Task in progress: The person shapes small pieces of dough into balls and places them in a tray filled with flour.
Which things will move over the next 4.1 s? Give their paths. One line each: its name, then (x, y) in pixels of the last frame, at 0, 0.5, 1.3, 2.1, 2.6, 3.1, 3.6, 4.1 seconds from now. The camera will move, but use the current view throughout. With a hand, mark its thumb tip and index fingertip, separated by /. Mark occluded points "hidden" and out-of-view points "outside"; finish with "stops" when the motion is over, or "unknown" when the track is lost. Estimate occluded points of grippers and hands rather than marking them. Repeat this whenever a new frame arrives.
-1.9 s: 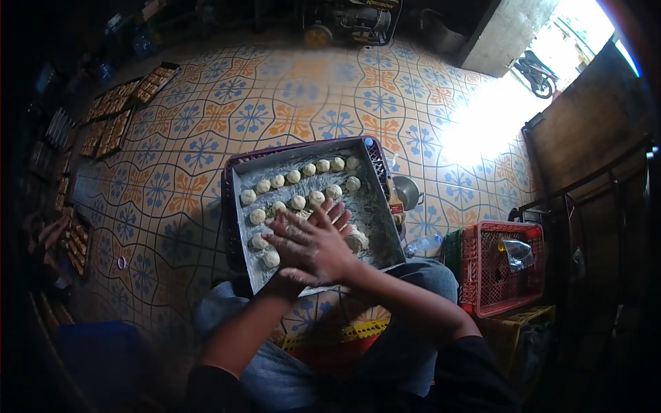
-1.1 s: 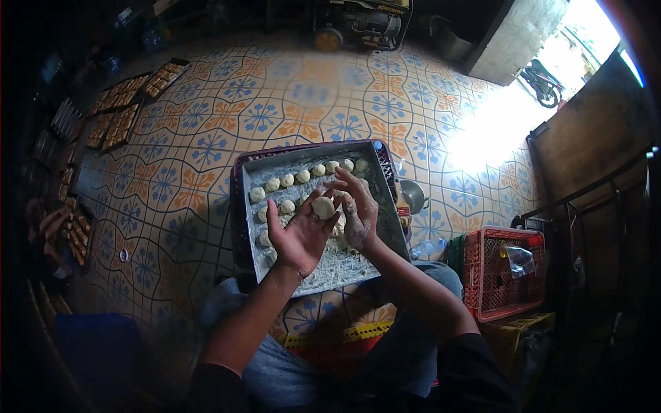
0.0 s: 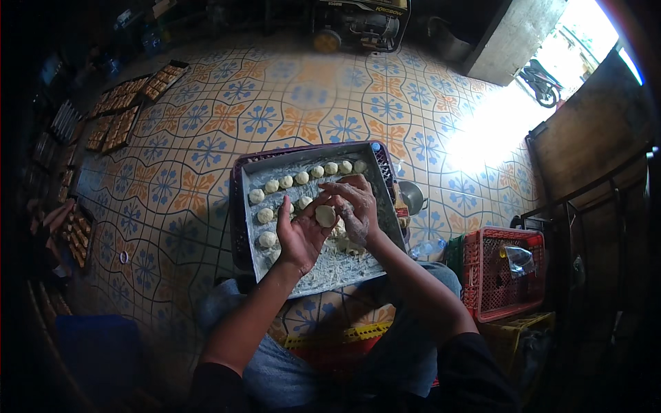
small dough ball: (325, 216) (319, 210) hidden hidden hidden (343, 203) (413, 152) (368, 212)
left hand: (282, 197)/(329, 194) (280, 192)/(324, 190) (287, 202)/(346, 204) (274, 203)/(329, 198) (284, 209)/(335, 205) (334, 215)/(339, 219) (322, 213)/(313, 207) (317, 213)/(309, 205)
right hand: (332, 204)/(326, 185) (333, 206)/(322, 186) (298, 229)/(300, 218) (302, 258)/(287, 227) (306, 236)/(301, 204) (355, 191)/(331, 199) (402, 149)/(398, 141) (374, 210)/(372, 203)

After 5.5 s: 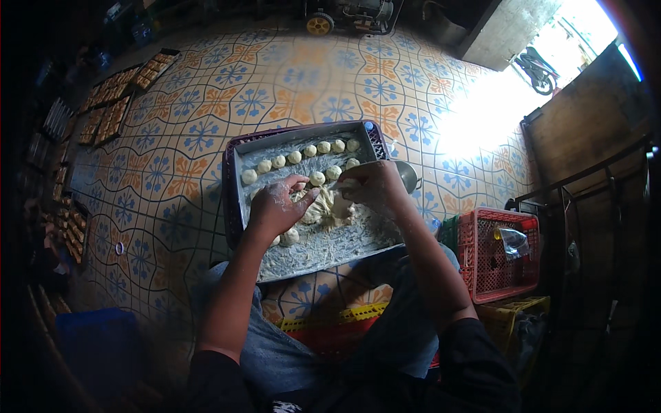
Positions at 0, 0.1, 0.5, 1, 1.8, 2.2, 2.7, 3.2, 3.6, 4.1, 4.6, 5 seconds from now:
small piece of dough: (339, 190) (339, 185) (334, 184) (343, 180) (387, 155) (436, 138) hidden hidden hidden hidden hidden hidden
left hand: (320, 198)/(306, 180) (326, 208)/(313, 179) (336, 209)/(327, 188) (332, 199)/(324, 191) (329, 197)/(320, 196) (321, 208)/(311, 203) (324, 195)/(316, 180) (325, 190)/(318, 182) stops
right hand: (347, 196)/(344, 183) (344, 193)/(340, 176) (334, 192)/(333, 178) (354, 175)/(356, 161) (391, 149)/(399, 137) (445, 130)/(447, 120) (353, 199)/(353, 193) (353, 222)/(357, 210) (356, 223)/(357, 221) (352, 222)/(358, 215) (355, 226)/(359, 225) (369, 216)/(371, 213)

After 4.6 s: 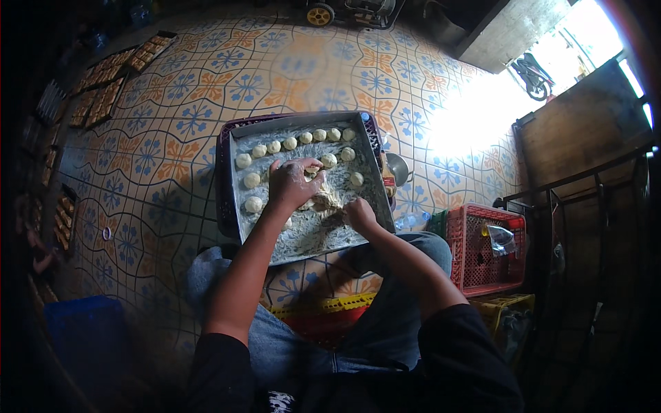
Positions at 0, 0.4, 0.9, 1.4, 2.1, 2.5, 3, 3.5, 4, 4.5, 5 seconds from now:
small piece of dough: hidden hidden hidden hidden hidden hidden hidden (310, 171) (304, 174) (300, 167) (337, 163)
left hand: (325, 175)/(318, 168) (325, 174)/(319, 167) (324, 176)/(318, 168) (325, 177)/(318, 170) (323, 178)/(318, 171) (324, 177)/(319, 169) (322, 177)/(315, 169) (304, 154)/(311, 156) (297, 154)/(309, 159) (293, 150)/(304, 155) (334, 168)/(335, 171)
right hand: (347, 215)/(351, 214) (361, 205)/(363, 203) (348, 231)/(345, 231) (317, 245)/(318, 233) (319, 216)/(317, 213) (300, 223)/(300, 219) (302, 252)/(299, 245) (311, 164)/(307, 165) (300, 193)/(296, 175) (312, 178)/(305, 159) (346, 138)/(312, 142)

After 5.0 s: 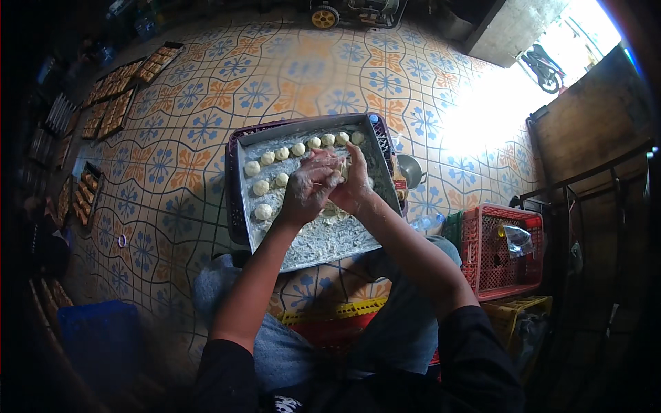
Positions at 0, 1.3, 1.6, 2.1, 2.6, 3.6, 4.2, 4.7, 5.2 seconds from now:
small piece of dough: (339, 169) (316, 184) (317, 198) (325, 188) (315, 181) (295, 169) (317, 184) (315, 186) (312, 178)
left hand: (335, 175)/(336, 178) (281, 167)/(323, 164) (280, 164)/(326, 164) (285, 169)/(329, 169) (284, 165)/(325, 168) (291, 156)/(294, 150) (296, 157)/(316, 161) (316, 171)/(323, 166) (295, 153)/(324, 154)
right hand: (348, 142)/(314, 148) (306, 184)/(295, 159) (316, 195)/(302, 174) (310, 177)/(301, 158) (296, 196)/(291, 172) (340, 202)/(341, 199) (336, 173)/(331, 161) (343, 163)/(341, 153) (318, 188)/(305, 164)

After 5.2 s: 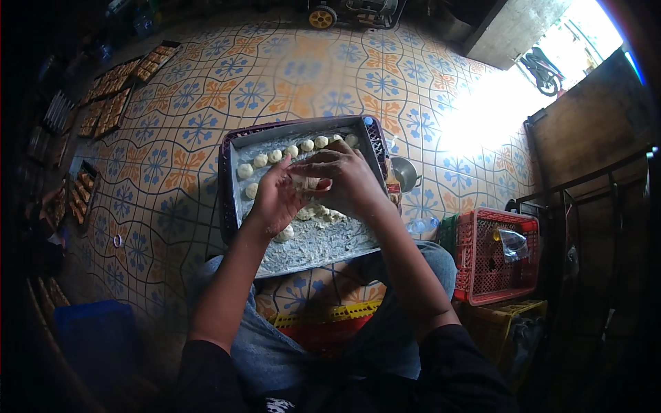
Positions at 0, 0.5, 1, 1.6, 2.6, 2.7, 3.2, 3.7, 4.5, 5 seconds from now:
small piece of dough: (304, 183) (284, 177) (282, 184) (280, 192) (329, 192) (328, 189) (325, 186) (322, 182) (317, 187) (314, 190)
left hand: (288, 157)/(317, 159) (281, 158)/(294, 157) (300, 170)/(308, 142) (230, 158)/(293, 143) (327, 192)/(314, 156) (302, 176)/(304, 148) (276, 173)/(308, 160) (283, 173)/(328, 166) (272, 170)/(317, 162) (283, 177)/(328, 174)
right hand: (310, 193)/(297, 169) (327, 198)/(314, 152) (314, 176)/(291, 166) (258, 269)/(239, 228) (351, 164)/(312, 164) (345, 170)/(310, 165) (290, 219)/(279, 192) (312, 180)/(296, 159) (287, 228)/(273, 194) (290, 196)/(286, 166)

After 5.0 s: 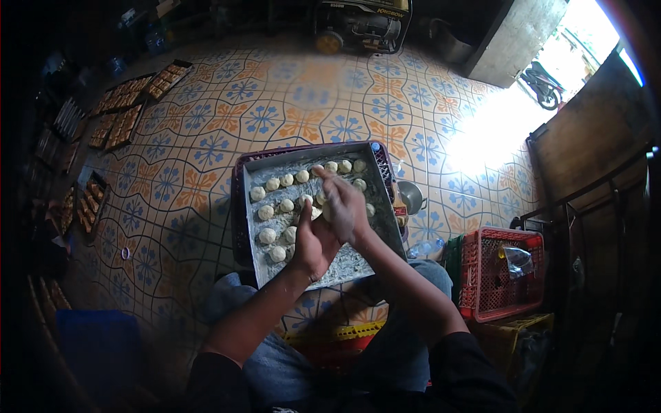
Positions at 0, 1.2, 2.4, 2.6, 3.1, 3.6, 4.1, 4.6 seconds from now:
small piece of dough: (327, 212) hidden hidden (328, 219) (317, 243) hidden hidden hidden
left hand: (298, 199)/(340, 197) (314, 198)/(347, 202) (267, 190)/(330, 180) (285, 200)/(336, 198) (295, 209)/(332, 206) (292, 205)/(331, 199) (287, 203)/(314, 201) (290, 197)/(335, 193)
right hand: (305, 217)/(301, 189) (310, 210)/(301, 202) (293, 245)/(288, 213) (314, 209)/(309, 191) (301, 247)/(303, 234) (299, 247)/(299, 227) (292, 247)/(293, 226) (292, 250)/(292, 219)

